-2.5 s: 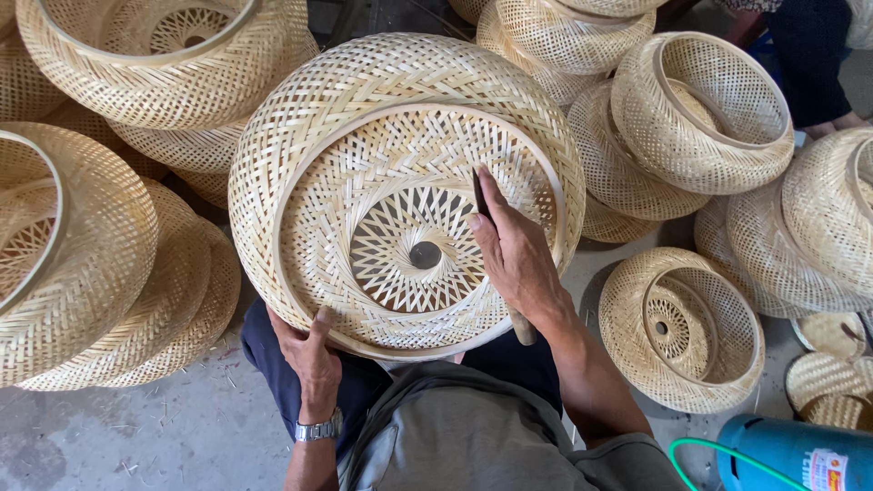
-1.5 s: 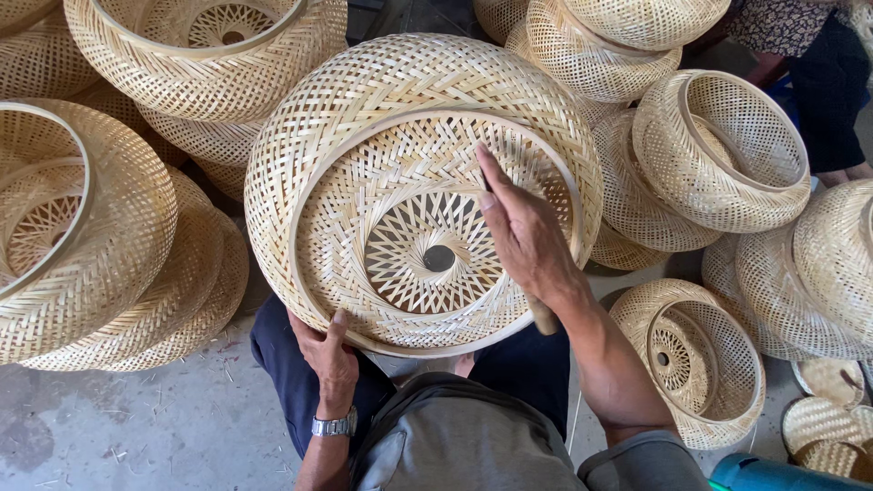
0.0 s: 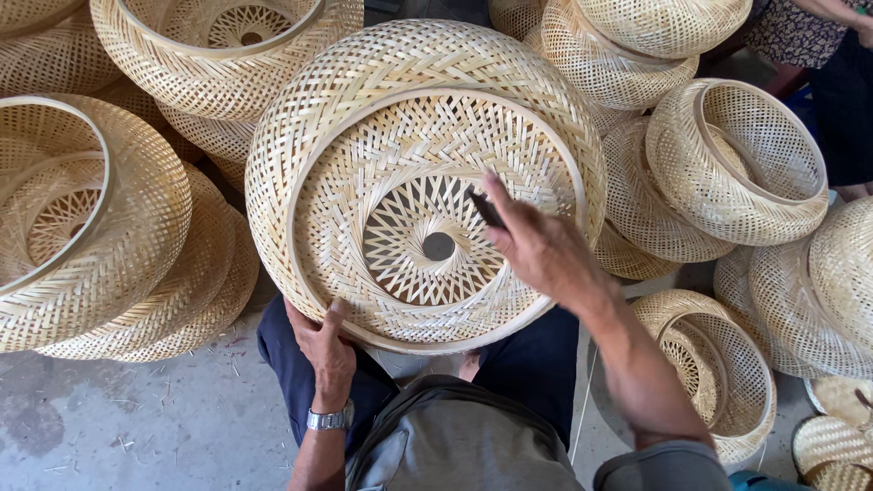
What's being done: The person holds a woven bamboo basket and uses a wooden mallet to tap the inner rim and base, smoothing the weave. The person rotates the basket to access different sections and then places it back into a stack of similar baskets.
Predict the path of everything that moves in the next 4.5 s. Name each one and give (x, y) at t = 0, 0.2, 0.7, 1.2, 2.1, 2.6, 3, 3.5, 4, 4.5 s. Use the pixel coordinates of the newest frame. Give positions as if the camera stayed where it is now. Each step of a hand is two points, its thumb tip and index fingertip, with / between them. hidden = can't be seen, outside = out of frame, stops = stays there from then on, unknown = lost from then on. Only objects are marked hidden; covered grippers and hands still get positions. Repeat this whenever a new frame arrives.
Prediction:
round woven bamboo basket: (426, 188) (423, 189) (431, 198) (437, 201) (412, 184) (414, 185) (417, 191) (409, 181) (409, 178) (412, 173)
wooden-handled knife tool: (535, 254) (562, 220) (574, 221) (582, 218) (538, 262) (563, 195) (576, 196) (514, 280) (525, 236) (514, 234)
left hand: (339, 306)/(295, 279) (330, 302)/(283, 271) (330, 300)/(279, 269) (332, 299)/(283, 271) (321, 296)/(283, 269) (320, 298)/(268, 270) (320, 300)/(269, 271) (313, 300)/(270, 272) (323, 300)/(265, 283) (332, 302)/(273, 283)
right hand: (476, 243)/(470, 197) (495, 209)/(484, 152) (505, 210)/(482, 151) (505, 204)/(470, 169) (472, 258)/(445, 222) (484, 198)/(454, 142) (483, 193)/(444, 161) (448, 287)/(409, 264) (467, 195)/(461, 128) (459, 185)/(457, 129)

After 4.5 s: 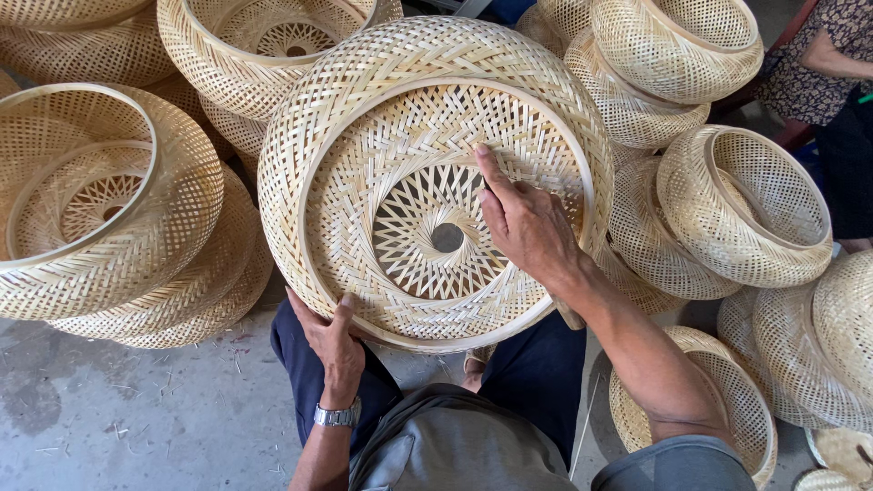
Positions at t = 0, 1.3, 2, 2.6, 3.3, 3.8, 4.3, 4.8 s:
round woven bamboo basket: (435, 184) (427, 177) (429, 181) (411, 166) (390, 143) (387, 127) (386, 111) (368, 115)
wooden-handled knife tool: (532, 250) (562, 212) (535, 316) (590, 298) (574, 285) (574, 286) (583, 278) (590, 250)
left hand: (348, 302)/(291, 280) (343, 294)/(284, 273) (338, 290)/(311, 265) (326, 281)/(315, 262) (318, 273)/(294, 255) (311, 256)/(299, 238) (304, 240)/(309, 226) (273, 214)/(265, 203)
right hand: (482, 198)/(485, 145) (500, 191)/(485, 132) (464, 316)/(438, 281) (557, 264)/(572, 216) (535, 256)/(547, 204) (529, 259)/(539, 204) (533, 256)/(539, 196) (521, 263)/(497, 199)

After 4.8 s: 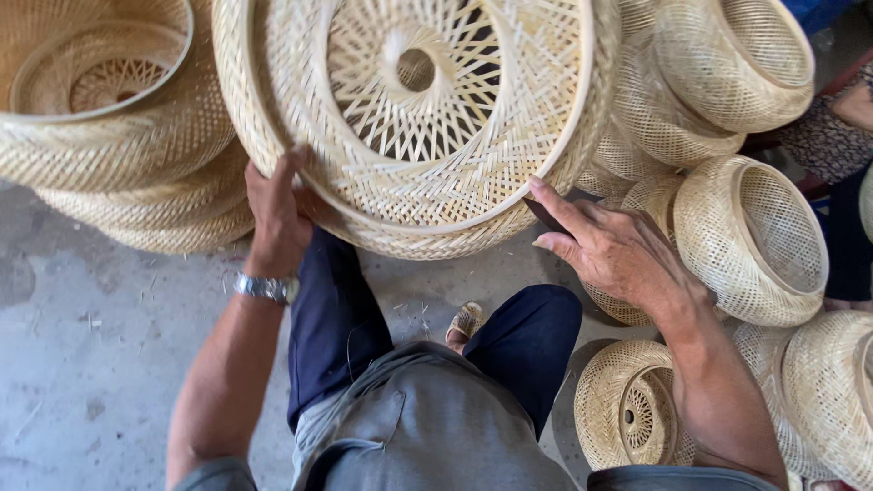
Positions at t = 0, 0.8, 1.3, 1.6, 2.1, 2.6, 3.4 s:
round woven bamboo basket: (416, 71) (389, 128) (393, 126) (393, 125) (391, 122) (390, 124) (367, 139)
wooden-handled knife tool: (617, 250) (522, 260) (504, 259) (503, 262) (502, 262) (559, 216) (580, 257)
left hand: (299, 150)/(291, 138) (234, 118)/(212, 80) (236, 118)/(208, 72) (237, 116)/(213, 71) (239, 115)/(201, 63) (237, 117)/(195, 61) (217, 144)/(206, 102)
right hand: (542, 250)/(535, 179) (445, 279)/(412, 234) (431, 281)/(394, 245) (430, 277)/(393, 247) (434, 277)/(394, 255) (519, 170)/(504, 135) (583, 199)/(568, 178)

